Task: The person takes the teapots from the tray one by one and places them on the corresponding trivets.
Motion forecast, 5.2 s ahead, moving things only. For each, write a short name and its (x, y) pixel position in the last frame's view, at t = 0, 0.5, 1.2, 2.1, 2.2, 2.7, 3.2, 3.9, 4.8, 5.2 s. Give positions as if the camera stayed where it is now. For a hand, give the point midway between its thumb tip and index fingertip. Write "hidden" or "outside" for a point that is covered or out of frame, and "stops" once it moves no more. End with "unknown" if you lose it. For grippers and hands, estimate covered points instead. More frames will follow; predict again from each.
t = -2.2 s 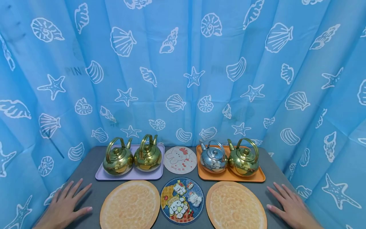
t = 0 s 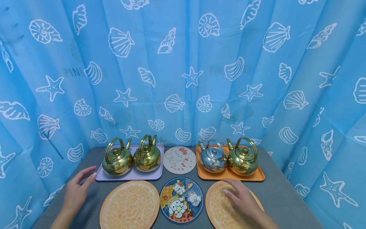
left hand: (98, 169) (100, 165) (100, 160) (105, 151) (107, 151) (110, 151) (112, 148) stops
right hand: (226, 185) (214, 183) (197, 181) (182, 174) (180, 174) (172, 172) (168, 172) (164, 172) stops

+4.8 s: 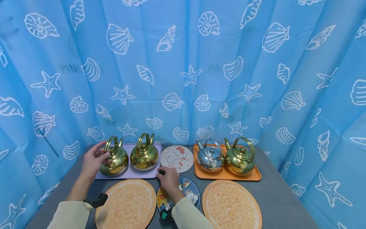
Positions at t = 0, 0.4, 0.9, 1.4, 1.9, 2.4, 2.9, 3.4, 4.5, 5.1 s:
large gold teapot: (114, 160) (113, 161) (113, 163) (115, 167) (116, 173) (118, 180) (119, 187) (122, 194) (123, 197) (122, 198)
left hand: (111, 147) (110, 146) (109, 149) (110, 154) (110, 160) (111, 167) (113, 174) (118, 181) (124, 186) (114, 185)

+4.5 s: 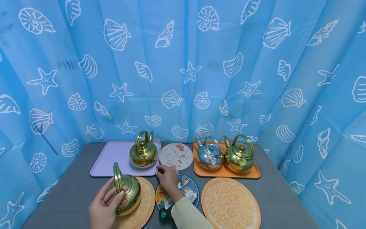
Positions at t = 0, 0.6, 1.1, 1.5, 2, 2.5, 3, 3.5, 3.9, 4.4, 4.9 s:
left hand: (123, 184) (113, 184) (107, 178) (103, 175) (97, 171) stops
right hand: (160, 169) (160, 169) (160, 169) (160, 169) (160, 170) (159, 170) (159, 170) (159, 170) (160, 170) (157, 164) (150, 153)

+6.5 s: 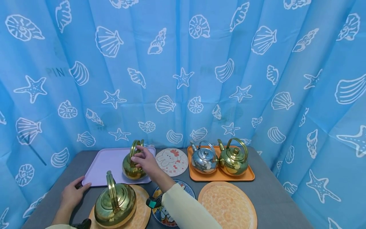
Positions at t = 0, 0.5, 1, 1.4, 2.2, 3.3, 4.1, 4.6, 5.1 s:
small gold teapot: (136, 164) (136, 166) (137, 167) (137, 168) (137, 167) (157, 159) (166, 158) (168, 157) (169, 157)
right hand: (137, 153) (137, 152) (139, 152) (140, 151) (142, 150) (162, 143) (171, 142) (175, 141) (178, 141)

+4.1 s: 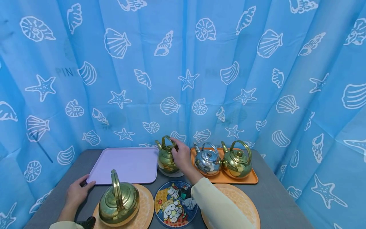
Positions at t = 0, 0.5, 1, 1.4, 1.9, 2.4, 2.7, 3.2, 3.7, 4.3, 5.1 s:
right hand: (176, 143) (179, 142) (182, 142) (182, 143) (185, 145) (193, 154) (199, 162) (207, 176) (218, 181) (237, 181) (258, 179)

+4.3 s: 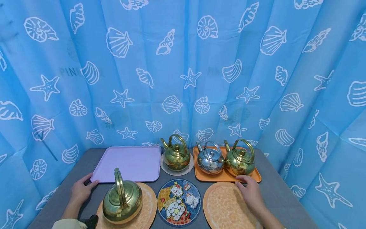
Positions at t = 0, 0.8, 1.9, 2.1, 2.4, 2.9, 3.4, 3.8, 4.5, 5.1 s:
right hand: (240, 180) (261, 178) stops

